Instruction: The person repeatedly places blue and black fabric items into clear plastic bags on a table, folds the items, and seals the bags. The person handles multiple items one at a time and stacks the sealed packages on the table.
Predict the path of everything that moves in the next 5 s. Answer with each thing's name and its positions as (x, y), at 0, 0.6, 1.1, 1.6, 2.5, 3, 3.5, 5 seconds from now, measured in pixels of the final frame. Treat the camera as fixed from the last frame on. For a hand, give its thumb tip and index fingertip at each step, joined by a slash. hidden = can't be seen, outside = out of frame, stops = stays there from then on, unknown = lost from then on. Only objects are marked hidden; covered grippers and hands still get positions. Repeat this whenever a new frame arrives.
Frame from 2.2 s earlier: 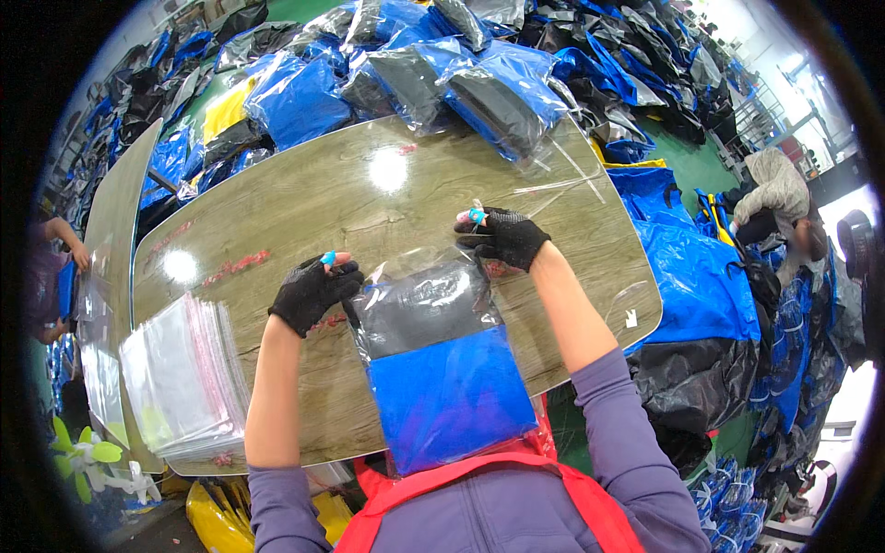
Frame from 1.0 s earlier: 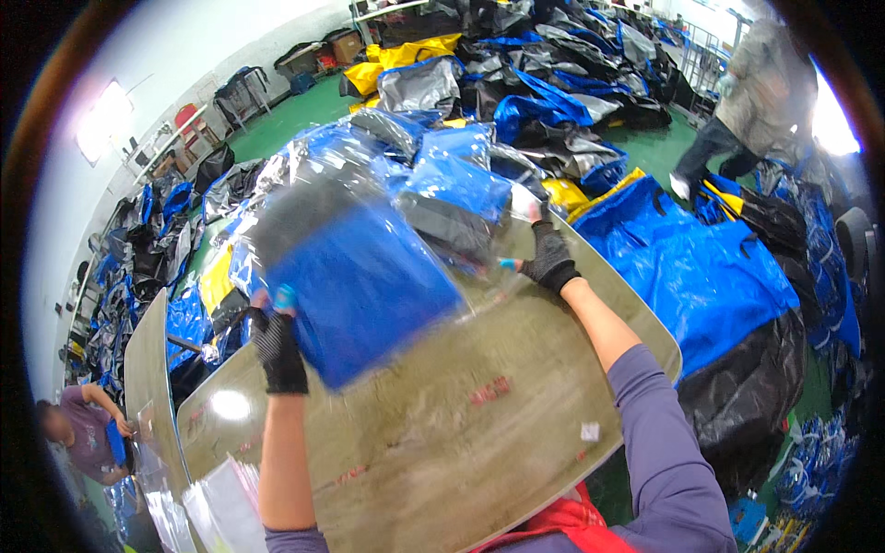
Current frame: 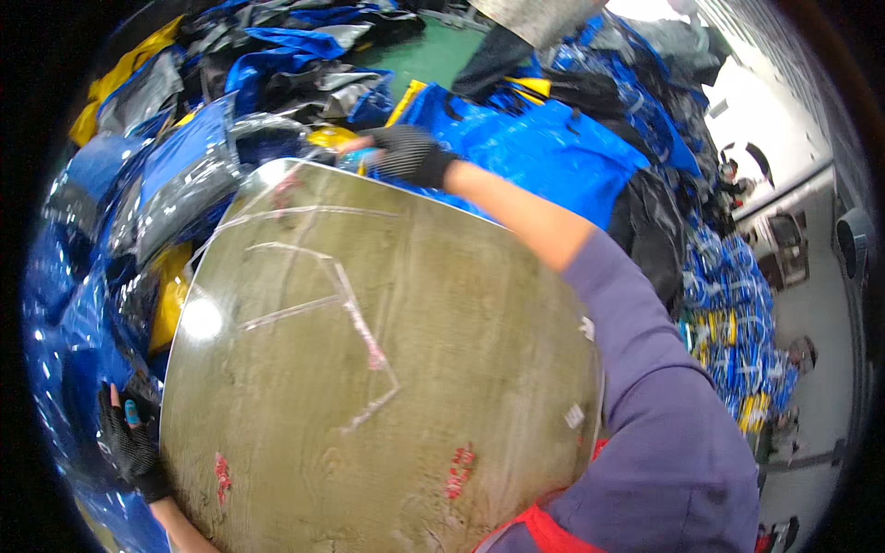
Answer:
large blue and black tarp bag: (560, 180) (560, 180) (548, 214) (553, 210) (502, 405) (410, 339) (398, 465) (388, 527)
left hand: (131, 395)/(116, 371) (634, 452)/(629, 417) (593, 503)/(573, 482) (559, 517)/(537, 498) outside (232, 426)/(213, 424) unknown
right hand: (352, 163)/(342, 159) (521, 314)/(511, 297) (534, 322)/(534, 311) (538, 312)/(535, 310) (616, 364)/(615, 341) (543, 264)/(532, 268) (579, 215)/(574, 207) (489, 353)/(474, 335)

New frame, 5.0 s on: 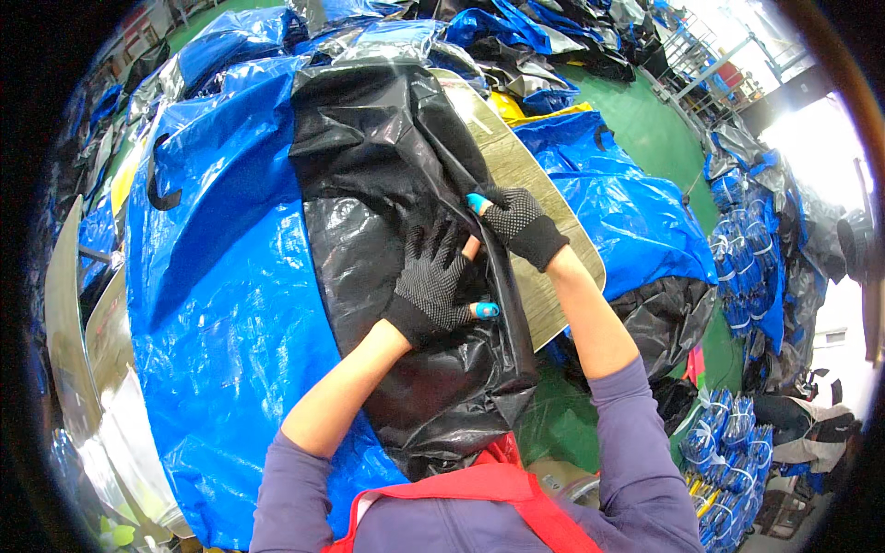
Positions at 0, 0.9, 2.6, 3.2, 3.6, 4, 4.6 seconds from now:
large blue and black tarp bag: (315, 290) (346, 307) (352, 314) stops
left hand: (486, 306)/(477, 234) (290, 298)/(279, 272) (336, 254)/(361, 231) (332, 286)/(356, 238) (343, 286)/(389, 238) (354, 282)/(347, 273) (352, 300)/(338, 264)
right hand: (474, 200)/(479, 204) (460, 166)/(481, 140) (362, 329)/(351, 293) (365, 303)/(341, 280) (367, 331)/(363, 292) (385, 310)/(355, 290) (350, 314)/(347, 300)

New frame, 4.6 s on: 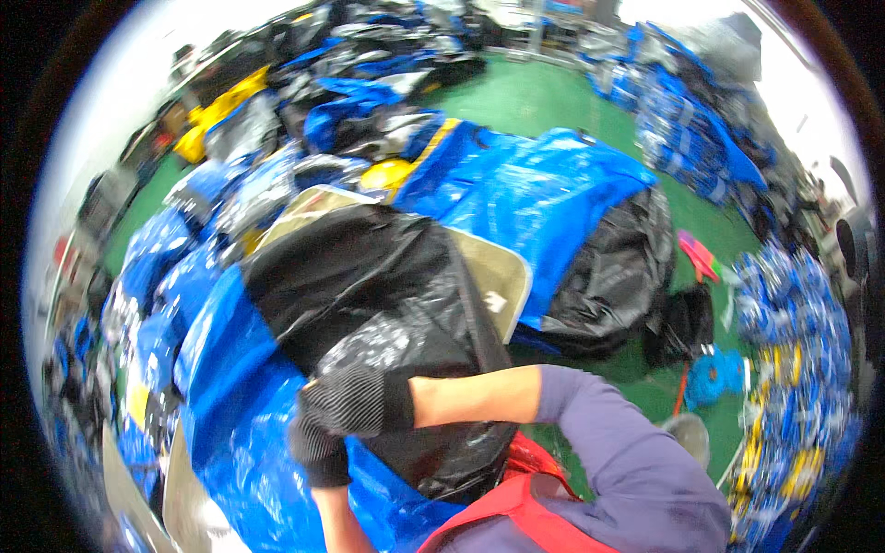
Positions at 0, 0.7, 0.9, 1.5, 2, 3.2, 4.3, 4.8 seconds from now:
large blue and black tarp bag: (332, 373) (327, 401) (299, 395) (325, 383) (301, 361) (350, 431) (344, 389) (344, 375)
left hand: (331, 409)/(308, 390) (460, 390)/(431, 340) (515, 416)/(500, 376) (201, 431)/(201, 431) (247, 392)/(215, 372) (259, 465)/(229, 445) (364, 310)/(357, 284) (396, 345)/(382, 310)
right hand: (322, 421)/(317, 413) (248, 275)/(260, 239) (222, 239)/(226, 233) (232, 333)/(225, 306) (297, 262)/(272, 244) (367, 345)/(331, 306) (444, 413)/(426, 410) (446, 275)/(439, 287)

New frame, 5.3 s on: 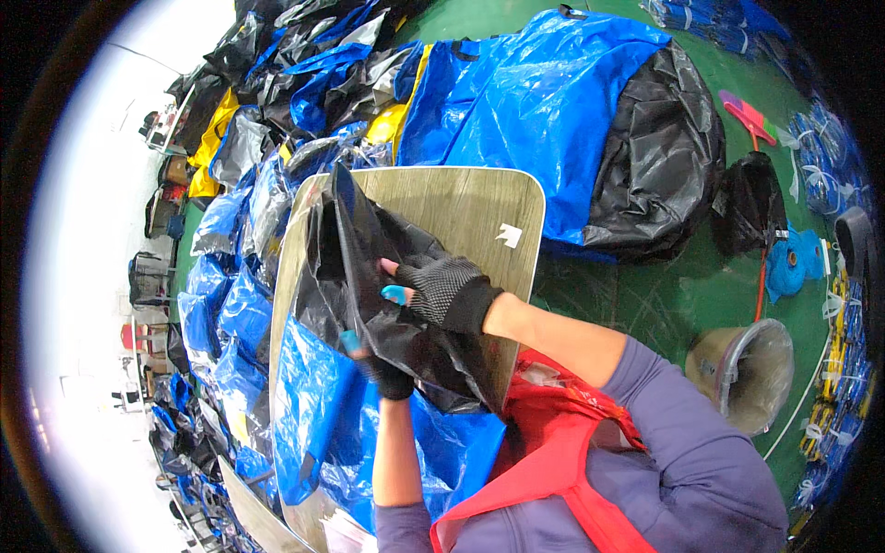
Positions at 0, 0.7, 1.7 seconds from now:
large blue and black tarp bag: (373, 359) (379, 364) (401, 373)
left hand: (352, 335)/(378, 307) (416, 315)/(393, 289) (428, 432)/(405, 405)
right hand: (389, 296)/(389, 256) (436, 219)/(450, 224) (552, 341)/(467, 337)

